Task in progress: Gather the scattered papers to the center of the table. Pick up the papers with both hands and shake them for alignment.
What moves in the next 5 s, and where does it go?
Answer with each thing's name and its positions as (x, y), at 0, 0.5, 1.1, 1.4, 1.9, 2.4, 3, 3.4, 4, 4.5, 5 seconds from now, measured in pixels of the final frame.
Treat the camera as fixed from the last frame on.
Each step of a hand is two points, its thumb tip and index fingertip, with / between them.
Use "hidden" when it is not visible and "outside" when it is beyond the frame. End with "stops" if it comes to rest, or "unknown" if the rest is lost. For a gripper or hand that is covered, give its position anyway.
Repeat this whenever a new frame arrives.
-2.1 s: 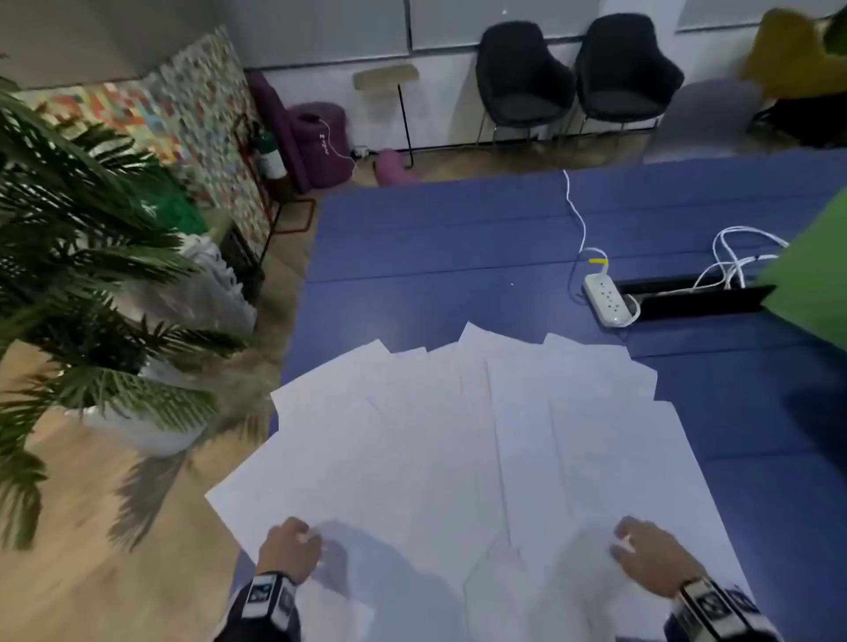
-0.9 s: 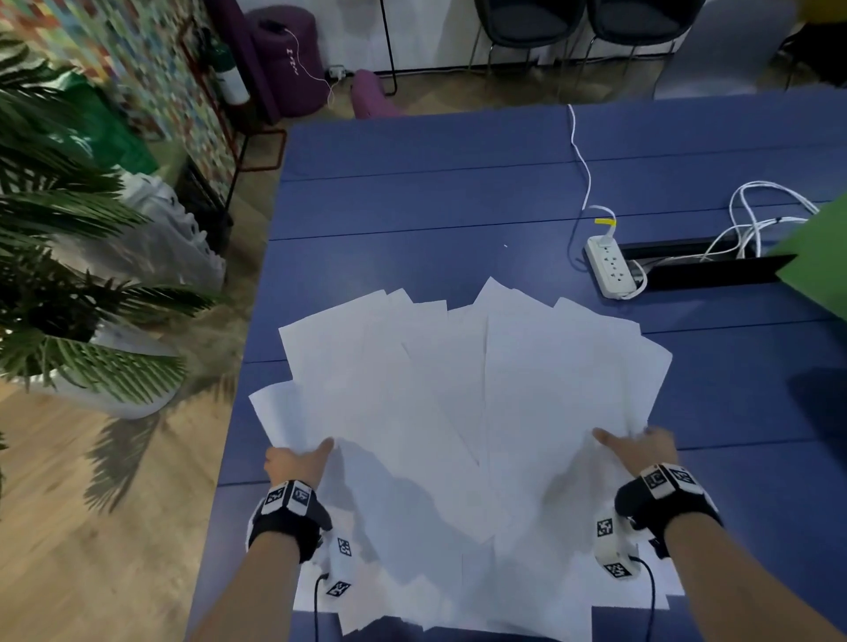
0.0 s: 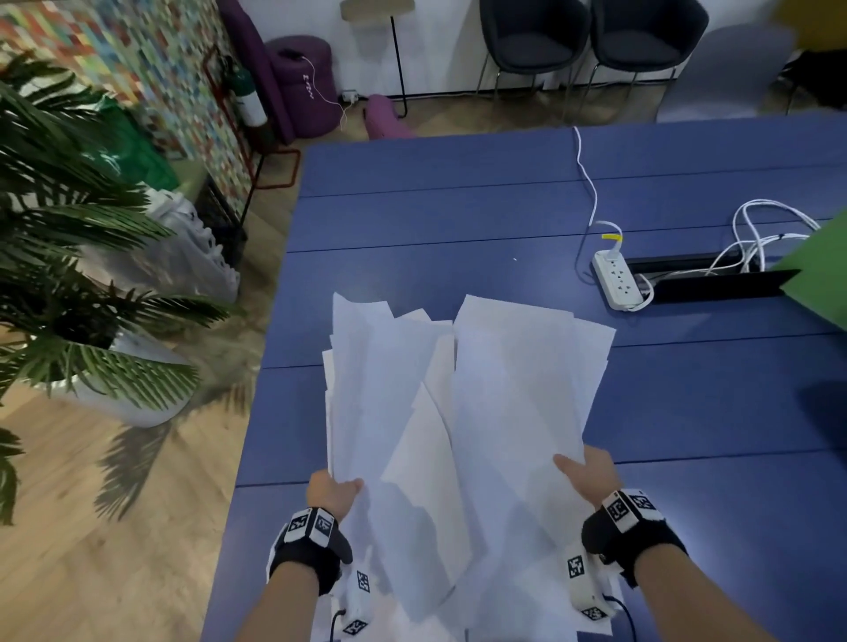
stack of white paper sheets: (461, 463) (486, 421) (446, 444) (443, 461) (447, 446) (452, 447) (433, 466) (442, 454) (444, 399) (463, 282) (461, 272)
left hand: (361, 485)/(344, 486) (317, 486)/(303, 481) (332, 454)/(307, 456) (339, 442)/(307, 446) (371, 433)/(338, 447) (391, 452)/(376, 445) (343, 456)/(316, 461) (389, 476)/(365, 438) (385, 445)/(377, 416) (364, 363)/(343, 331) (367, 366)/(353, 334)
right hand: (558, 458)/(564, 451) (671, 379)/(663, 378) (545, 423)/(543, 404) (536, 446)/(555, 433) (518, 426)/(534, 442) (496, 434)/(528, 428) (526, 457)/(530, 462) (508, 430)/(512, 450) (498, 425)/(498, 412) (523, 355)/(538, 341) (515, 371)/(517, 346)

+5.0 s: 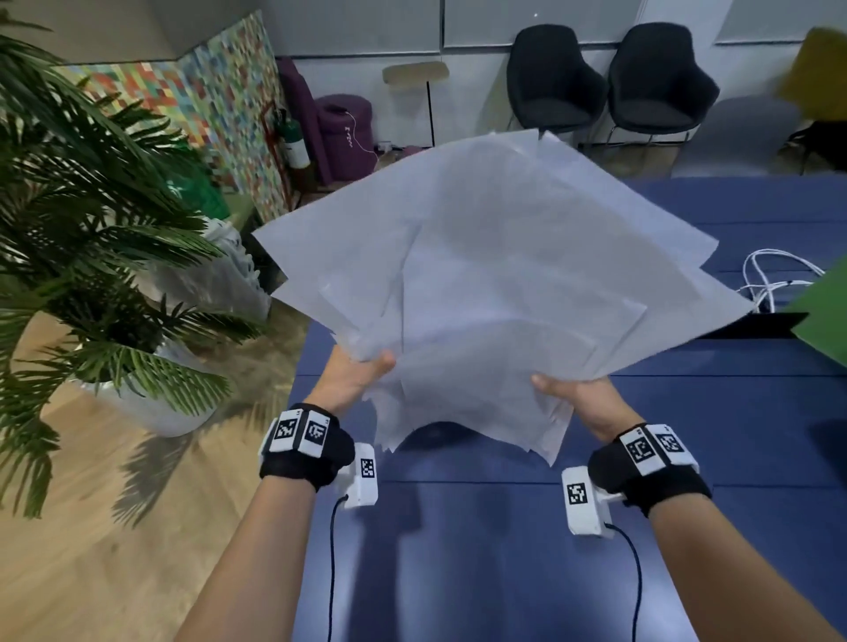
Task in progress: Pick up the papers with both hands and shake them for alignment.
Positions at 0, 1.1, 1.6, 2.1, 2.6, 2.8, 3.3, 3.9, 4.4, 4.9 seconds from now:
stack of white paper sheets: (490, 285) (486, 300) (498, 284) (513, 307) (486, 288) (486, 303) (494, 235) (495, 302) (508, 332) (501, 313)
left hand: (409, 354)/(394, 333) (423, 385)/(414, 336) (426, 361)/(425, 345) (420, 369)/(417, 350) (404, 372)/(403, 338) (403, 375)/(405, 340) (415, 339)/(399, 314) (405, 345)/(367, 283) (433, 385)/(432, 356) (424, 357)/(405, 335)
right hand: (534, 376)/(536, 356) (545, 353)/(553, 335) (545, 347)/(564, 331) (552, 389)/(557, 371) (535, 383)/(529, 352) (531, 394)/(519, 358) (552, 341)/(556, 336) (543, 360)/(557, 341) (538, 374)/(545, 351) (535, 373)/(543, 348)

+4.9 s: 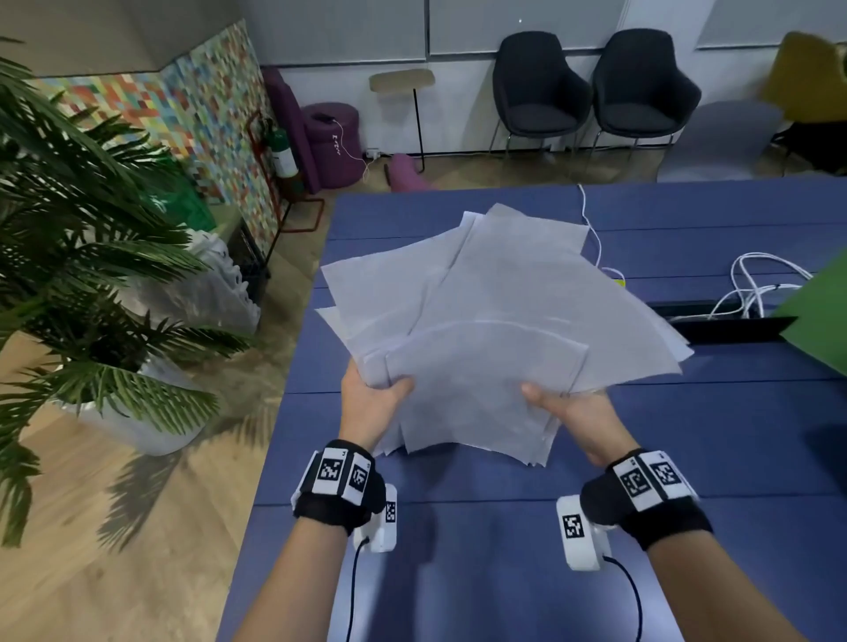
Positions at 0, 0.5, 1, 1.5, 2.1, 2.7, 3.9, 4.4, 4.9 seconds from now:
stack of white paper sheets: (490, 331) (483, 307) (489, 343) (475, 338) (455, 351) (446, 357) (488, 350) (476, 394) (479, 355)
left hand: (412, 378)/(392, 355) (404, 377)/(396, 360) (403, 389)/(396, 372) (413, 392)/(400, 362) (410, 382)/(393, 363) (400, 383)/(387, 362) (426, 402)/(412, 374) (432, 400)/(420, 374) (407, 396)/(399, 372)
right hand: (527, 392)/(533, 365) (525, 382)/(529, 365) (536, 390)/(545, 365) (614, 284)/(590, 286) (587, 280)/(572, 269) (542, 293)/(559, 251) (518, 399)/(528, 391) (524, 415)/(532, 391) (531, 384)/(541, 366)

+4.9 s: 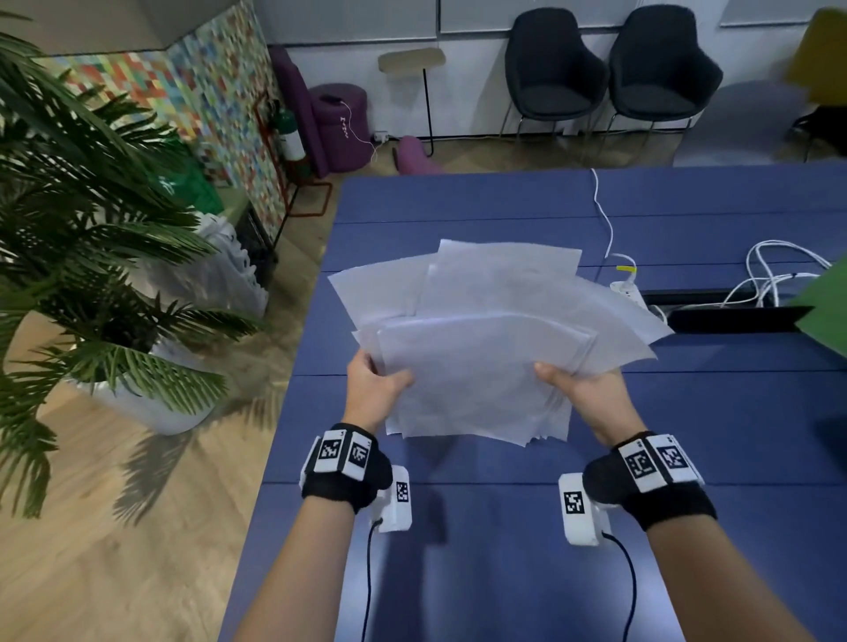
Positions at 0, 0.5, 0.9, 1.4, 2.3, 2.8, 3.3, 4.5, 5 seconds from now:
stack of white paper sheets: (487, 338) (491, 313) (480, 309) (486, 337) (482, 326) (486, 344) (451, 392) (486, 409) (492, 382)
left hand: (414, 377)/(406, 354) (422, 372)/(414, 354) (418, 348)/(411, 339) (426, 367)/(418, 341) (402, 364)/(396, 350) (400, 378)/(396, 375) (397, 367)/(404, 369) (359, 439)/(361, 419) (373, 382)/(364, 368)
right hand: (538, 368)/(549, 350) (541, 373)/(547, 361) (526, 376)/(532, 366) (519, 381)/(534, 363) (526, 356)/(533, 333) (557, 347)/(573, 314) (543, 394)/(541, 362) (580, 406)/(587, 391) (600, 395)/(599, 375)

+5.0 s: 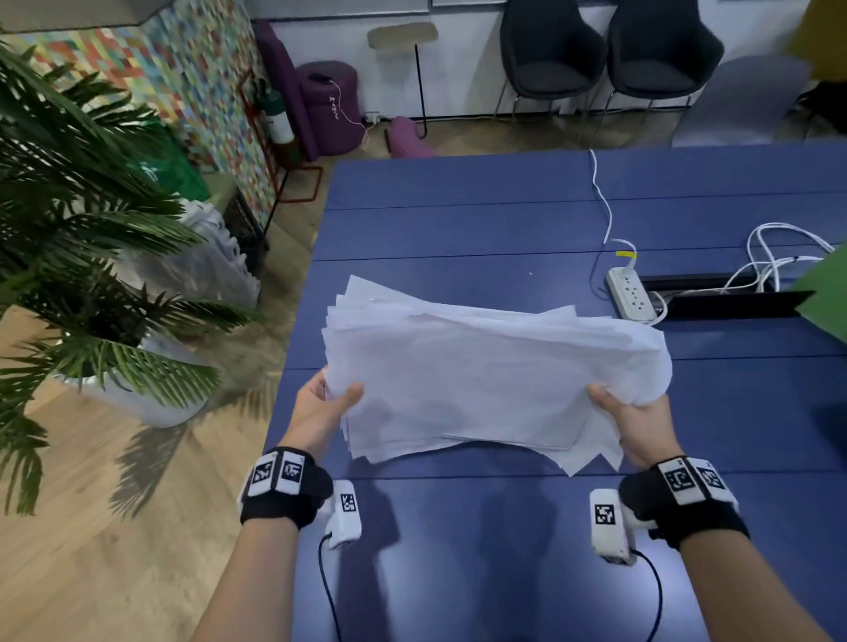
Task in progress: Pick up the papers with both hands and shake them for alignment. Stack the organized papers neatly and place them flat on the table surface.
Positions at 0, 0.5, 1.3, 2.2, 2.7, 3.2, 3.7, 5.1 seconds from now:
stack of white paper sheets: (490, 377) (479, 400) (451, 419) (454, 378) (453, 472) (450, 460) (451, 448) (466, 420)
left hand: (366, 379)/(357, 364) (360, 401)/(357, 378) (363, 405)/(360, 397) (333, 390)/(314, 380) (353, 464)/(350, 461) (339, 470)/(351, 469) (361, 416)/(371, 434) (360, 431)/(362, 408)
right hand: (601, 390)/(600, 368) (568, 418)/(566, 403) (540, 414)/(544, 398) (539, 421)/(546, 385) (530, 473)/(557, 462) (558, 474)/(578, 465) (550, 448)/(561, 428) (575, 427)/(565, 408)

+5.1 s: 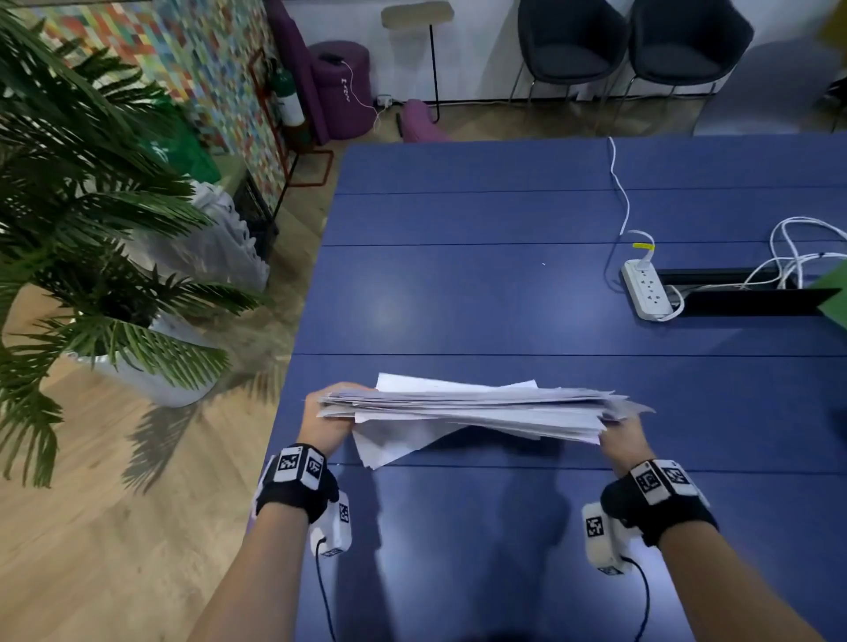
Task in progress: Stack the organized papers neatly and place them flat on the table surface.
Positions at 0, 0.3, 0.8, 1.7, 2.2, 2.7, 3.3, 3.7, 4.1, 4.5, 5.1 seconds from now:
stack of white paper sheets: (476, 410) (483, 353) (473, 333) (475, 372) (466, 374) (462, 368) (468, 356) (474, 376) (474, 378) (477, 382) (485, 370)
left hand: (369, 418)/(372, 395) (357, 354)/(346, 343) (373, 366)/(376, 365) (389, 394)/(376, 376) (394, 417)/(381, 392) (402, 418)/(388, 400) (386, 389)/(373, 373) (392, 396)/(383, 377) (381, 348)/(359, 339) (359, 326)/(358, 336) (359, 358)/(363, 341)
right hand: (586, 421)/(578, 401) (573, 373)/(581, 374) (566, 370)/(569, 370) (547, 410)/(559, 388) (536, 413)/(548, 395) (526, 411)/(541, 397) (544, 394)/(553, 379) (543, 406)/(554, 389) (555, 395)/(563, 376) (555, 398)/(564, 380) (581, 365)/(580, 362)

